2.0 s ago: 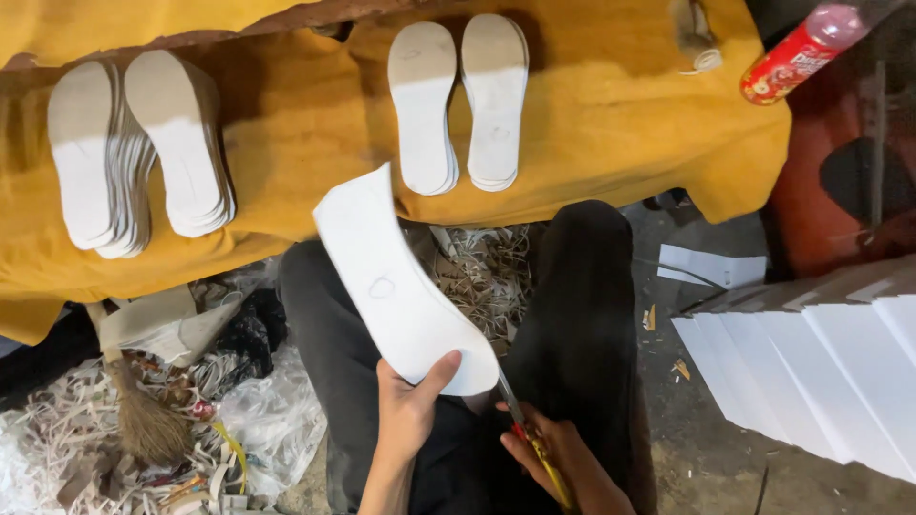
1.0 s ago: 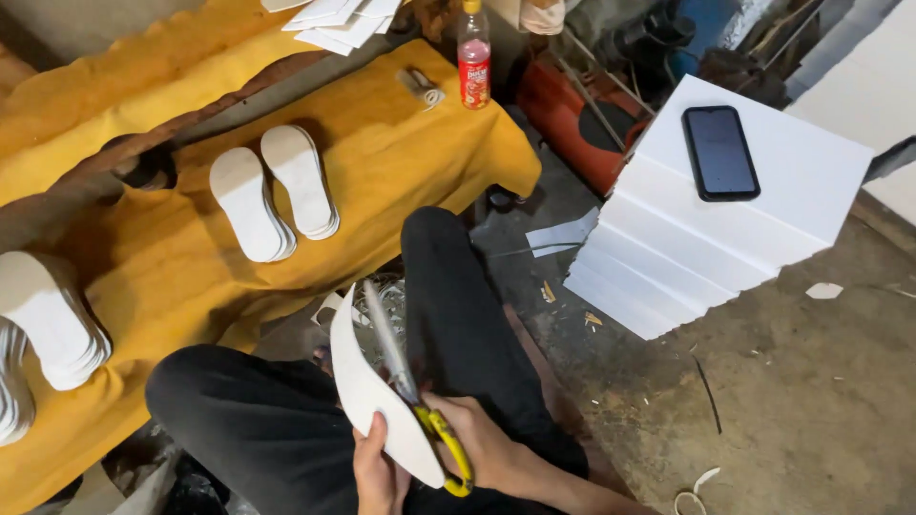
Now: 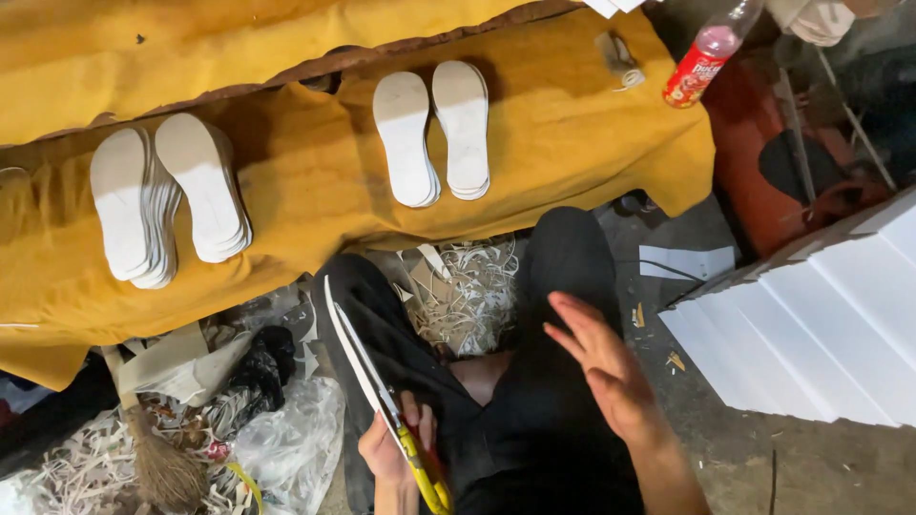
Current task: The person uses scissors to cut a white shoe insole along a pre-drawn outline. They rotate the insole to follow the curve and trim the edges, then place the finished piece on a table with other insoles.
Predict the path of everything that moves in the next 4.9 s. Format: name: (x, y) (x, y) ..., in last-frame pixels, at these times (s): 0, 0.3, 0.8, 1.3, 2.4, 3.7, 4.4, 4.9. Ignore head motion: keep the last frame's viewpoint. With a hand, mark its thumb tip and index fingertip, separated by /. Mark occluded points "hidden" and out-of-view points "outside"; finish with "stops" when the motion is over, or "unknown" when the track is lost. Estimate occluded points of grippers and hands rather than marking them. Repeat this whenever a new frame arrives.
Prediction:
white shoe insole: (361, 375) (366, 348) (439, 314) (408, 320) (338, 290) (381, 283) (401, 277) (402, 287)
yellow-handled scissors: (404, 438) (405, 407) (494, 344) (528, 404) (526, 398) (527, 396) stops
left hand: (384, 409)/(399, 421) (385, 384)/(399, 394) (457, 348)/(467, 344) (451, 353)/(460, 332) (424, 334)/(408, 326) (433, 326)/(427, 340) (412, 308)/(412, 331) (420, 313)/(405, 356)
right hand: (584, 376)/(552, 316) (552, 330)/(574, 354) (490, 385)/(479, 337) (492, 388)/(483, 351) (502, 424)/(508, 395) (501, 420)/(509, 389) (505, 411)/(513, 394) (499, 409)/(504, 389)

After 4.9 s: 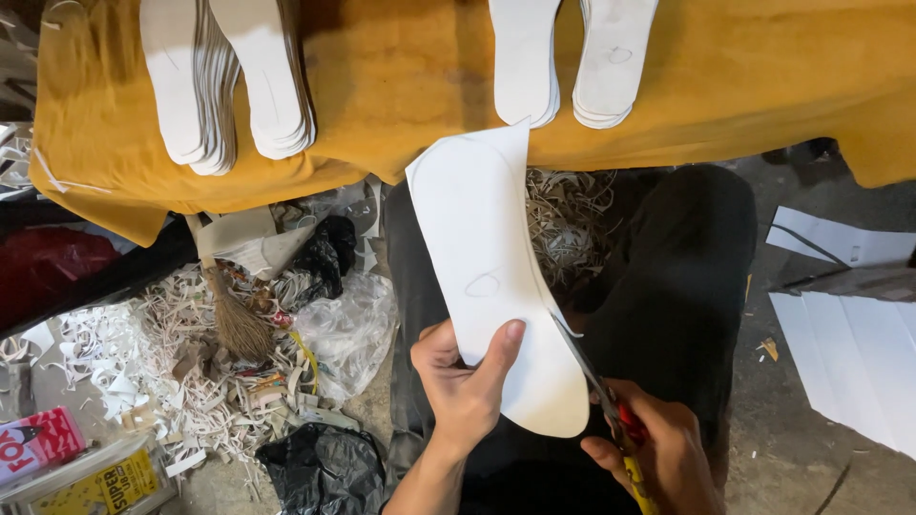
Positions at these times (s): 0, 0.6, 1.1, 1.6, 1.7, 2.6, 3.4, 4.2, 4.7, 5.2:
white shoe insole: (495, 279) (506, 298) (518, 307) (531, 319) (534, 318) (556, 335) (573, 353) (580, 366) (582, 373) (581, 382)
yellow-handled scissors: (613, 415) (614, 415) (616, 419) (626, 430) (627, 429) (624, 408) hidden hidden hidden (613, 349)
left hand: (516, 324)/(485, 375) (526, 335)/(497, 382) (542, 345)/(511, 389) (556, 355)/(525, 400) (560, 356)/(528, 400) (560, 313)/(530, 358) (577, 324)/(541, 372) (576, 299)/(538, 354) (575, 309)/(536, 363) (574, 298)/(537, 352)
right hand: (581, 433)/(588, 399) (580, 435)/(585, 398) (590, 429)/(591, 396) (601, 420)/(588, 393) (604, 415)/(590, 396) (616, 414)/(594, 388) (616, 423)/(596, 388) (614, 414)/(599, 380) (613, 415)/(592, 391) (614, 401)/(597, 382)

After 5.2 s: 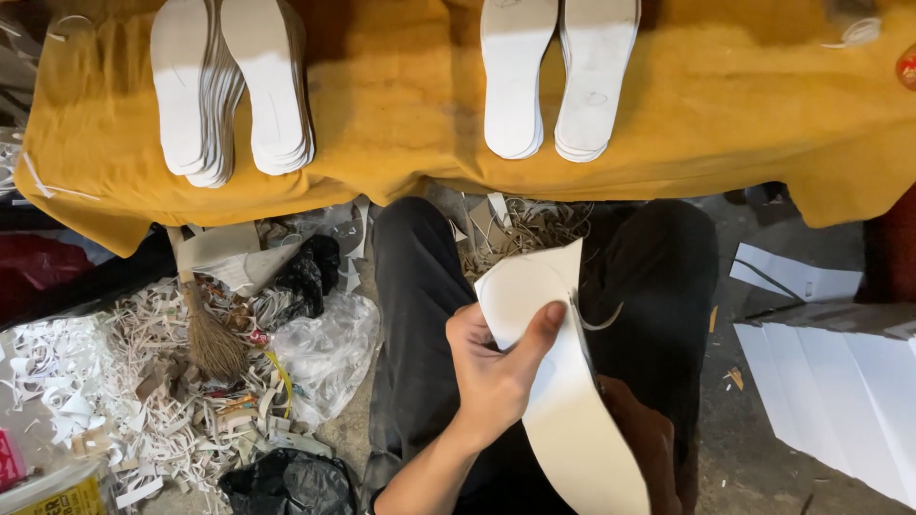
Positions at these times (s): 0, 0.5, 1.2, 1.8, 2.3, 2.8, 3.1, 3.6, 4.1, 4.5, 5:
white shoe insole: (561, 383) (550, 388) (539, 396) (519, 382) (501, 389) (496, 388) (493, 391) (496, 394) (494, 379) (461, 341) (435, 351)
yellow-handled scissors: (590, 365) (590, 364) (603, 394) (609, 415) (612, 413) (627, 414) (633, 416) (641, 415) (649, 411) (613, 391) (599, 415)
left hand: (556, 307)/(522, 356) (540, 301)/(519, 342) (541, 314)/(513, 359) (539, 329)/(514, 362) (540, 340)/(523, 361) (535, 346)/(504, 371) (532, 350)/(488, 379) (544, 355)/(512, 382) (525, 387)/(518, 394) (445, 331)/(465, 303) (539, 322)/(546, 358)
right hand: (590, 413)/(574, 396) (593, 412)/(577, 396) (592, 404)/(580, 396) (575, 425)/(596, 400) (577, 428)/(599, 394) (593, 435)/(618, 390) (597, 434)/(624, 393) (609, 437)/(633, 389) (616, 436)/(640, 389) (575, 404)/(597, 378) (560, 427)/(580, 396)

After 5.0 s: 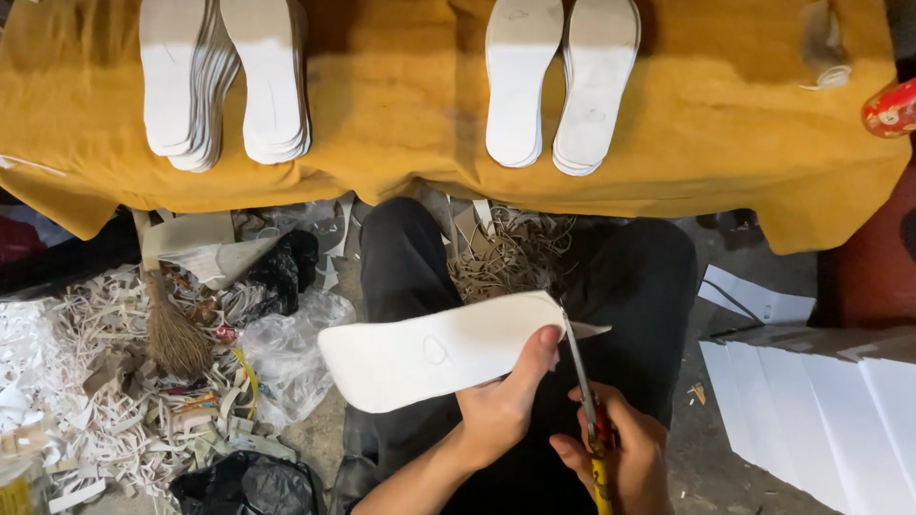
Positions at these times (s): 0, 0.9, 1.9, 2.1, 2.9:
white shoe insole: (441, 352) (437, 341) (452, 334) (449, 326) (443, 292)
yellow-handled scissors: (591, 422) (607, 419) (615, 424) (619, 426) (634, 424)
left hand: (548, 327)/(552, 363) (559, 334)/(547, 381) (565, 345)/(555, 391) (566, 347)/(553, 387) (559, 346)/(557, 362)
right hand: (554, 433)/(572, 403) (564, 440)/(585, 398) (576, 434)/(597, 412) (575, 435)/(604, 405) (591, 447)/(623, 395)

